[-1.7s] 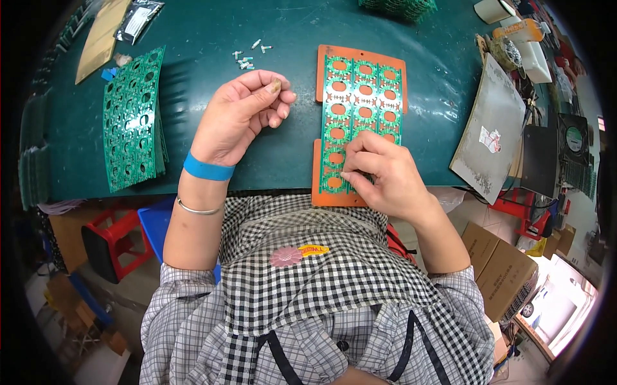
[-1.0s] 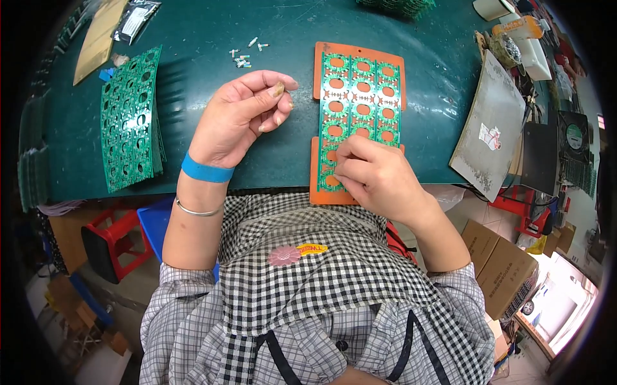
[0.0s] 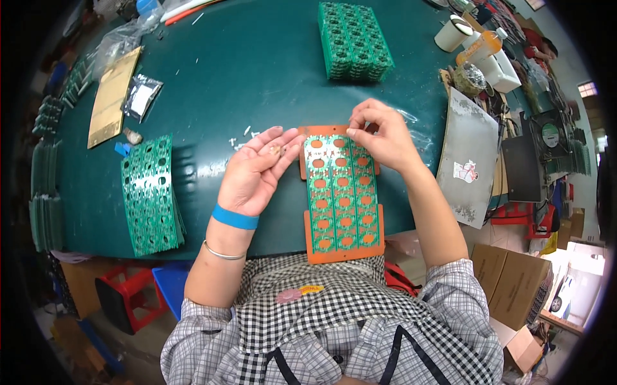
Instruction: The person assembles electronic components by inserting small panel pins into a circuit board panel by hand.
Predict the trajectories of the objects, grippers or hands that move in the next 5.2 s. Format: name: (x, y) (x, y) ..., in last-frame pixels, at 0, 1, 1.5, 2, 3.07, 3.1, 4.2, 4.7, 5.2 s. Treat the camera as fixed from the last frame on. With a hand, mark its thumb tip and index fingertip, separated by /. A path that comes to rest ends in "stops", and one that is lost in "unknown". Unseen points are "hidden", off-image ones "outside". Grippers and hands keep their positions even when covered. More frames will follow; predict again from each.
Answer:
small panel pin: hidden hidden (312, 155) (315, 162) (342, 153) stops
left hand: (280, 148)/(283, 129) (286, 141)/(295, 140) (302, 153)/(308, 148) (311, 163)/(310, 161) (303, 155)/(306, 154) (298, 150)/(301, 150) (298, 150)/(301, 151) unknown
right hand: (353, 129)/(357, 127) (344, 139)/(345, 132) (323, 154)/(319, 146) (323, 161)/(320, 156) (346, 156)/(348, 154) (349, 155)/(351, 153) (354, 154)/(357, 149) (354, 153)/(354, 146) (352, 152)/(352, 145)

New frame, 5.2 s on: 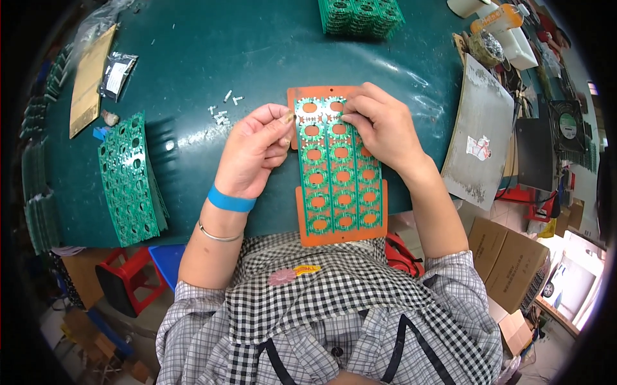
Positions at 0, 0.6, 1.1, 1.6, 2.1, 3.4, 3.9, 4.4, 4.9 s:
small panel pin: hidden (300, 120) (328, 151) (348, 140) (346, 138) hidden hidden hidden hidden
small panel pin: hidden hidden hidden hidden hidden (318, 160) (361, 159) (349, 162) (347, 161)
left hand: (288, 115)/(294, 116) (295, 117)/(302, 121) (321, 144)/(327, 145) (240, 101)/(234, 95) (241, 102)/(236, 100) (312, 160)/(307, 133) (264, 120)/(263, 105) (231, 107)/(246, 97) (242, 107)/(244, 97)
right hand: (352, 117)/(353, 110) (347, 124)/(346, 115) (337, 155)/(339, 143) (358, 143)/(363, 138) (355, 138)/(359, 134) (326, 161)/(329, 148) (369, 154)/(371, 152) (357, 164)/(361, 158) (358, 161)/(361, 156)

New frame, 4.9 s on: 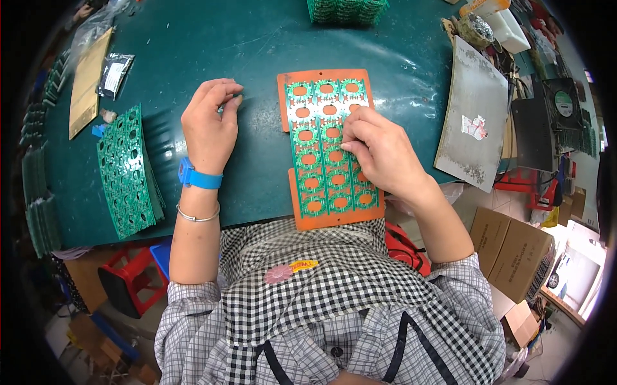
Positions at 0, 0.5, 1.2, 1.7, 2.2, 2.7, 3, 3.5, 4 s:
silver anti-static bag: (115, 75) (115, 75) (115, 75) (115, 75) (119, 73) (112, 79) (106, 88) (104, 61) (196, 63)
left hand: (235, 97)/(237, 87) (239, 98)/(241, 89) (209, 84)/(209, 71) (123, 70)/(99, 66) (126, 71)/(109, 74) (109, 78)/(96, 94) (118, 85)/(109, 87) (128, 55)/(125, 40) (174, 63)/(168, 72)
right hand: (352, 144)/(355, 139) (345, 146)/(345, 139) (414, 193)/(390, 134) (576, 242)/(575, 233) (570, 262)/(566, 269) unknown

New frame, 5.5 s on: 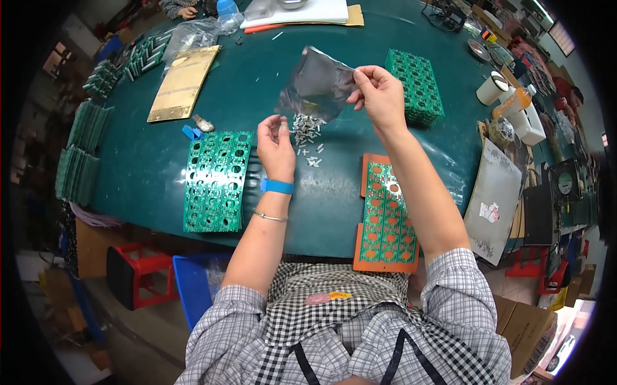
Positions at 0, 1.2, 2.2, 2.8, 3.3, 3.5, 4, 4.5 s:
silver anti-static bag: (316, 87) (382, 116) (495, 277) (438, 266) (465, 335) outside outside outside
left hand: (285, 122)/(281, 117) (356, 140)/(353, 143) (301, 135)/(297, 123) (299, 135)/(295, 129) (296, 127)/(291, 121) (298, 123)/(285, 116) (285, 91)/(271, 87) (307, 93)/(301, 84)
right hand: (355, 72)/(350, 75) (420, 116)/(412, 119) (492, 293)/(492, 290) (443, 280)/(443, 271) (460, 346)/(459, 345) outside outside outside

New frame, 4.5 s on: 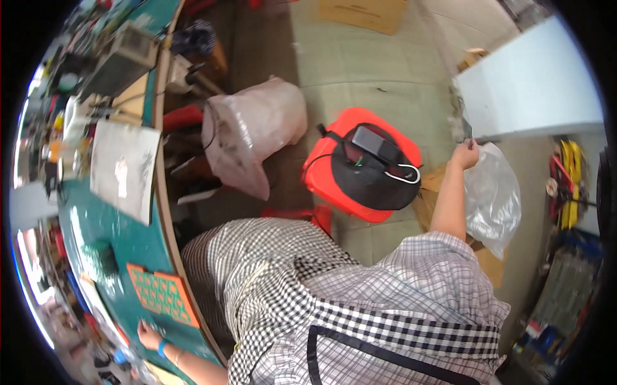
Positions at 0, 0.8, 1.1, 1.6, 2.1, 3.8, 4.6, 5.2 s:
small panel pin: hidden hidden hidden hidden (158, 342) (144, 282) (171, 292) (170, 295)
left hand: (143, 317)/(140, 319) (138, 316)/(138, 317) (150, 322)/(148, 319) (154, 325)/(153, 320) (159, 341)/(157, 336) (162, 332)/(161, 328) stops
right hand: (471, 145)/(474, 143) (491, 244)/(491, 247) (502, 189)/(504, 192) (251, 40)/(244, 25) (155, 337)/(149, 340) (143, 281)/(143, 279) (169, 288)/(166, 288) (169, 292)/(163, 288)

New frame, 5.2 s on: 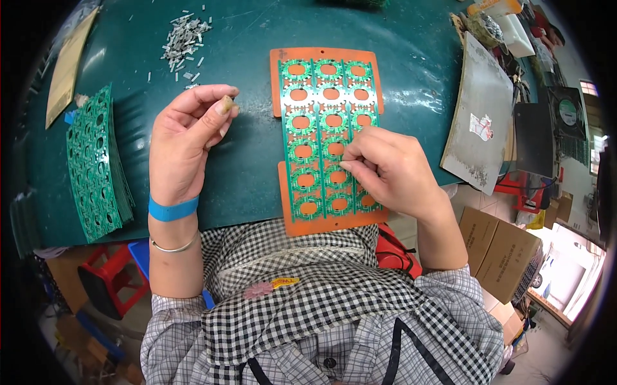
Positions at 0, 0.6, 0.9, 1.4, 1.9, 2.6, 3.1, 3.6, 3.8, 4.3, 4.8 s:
small panel pin: hidden hidden (249, 109) (309, 150) (337, 172) (342, 189) (341, 190) (338, 191) (341, 189) hidden hidden
small panel pin: hidden hidden hidden hidden hidden hidden hidden (266, 150) (263, 151) (277, 153) (311, 179)
left hand: (228, 101)/(234, 90) (233, 105)/(241, 93) (241, 115)/(252, 96) (301, 154)/(302, 130) (295, 158)/(298, 126) (222, 117)/(231, 96) (241, 134)/(238, 95) (252, 146)/(240, 103) (256, 147)/(244, 106) (264, 150)/(236, 92) (296, 176)/(293, 117)
right hand: (348, 165)/(363, 161) (351, 161)/(361, 157) (351, 170)/(348, 158) (348, 153)/(349, 139) (350, 168)/(356, 164) (352, 188)/(357, 185) (351, 190)/(355, 186) (348, 190)/(354, 187) (350, 190)/(356, 188) (350, 187)/(354, 175) (323, 177)/(328, 166)

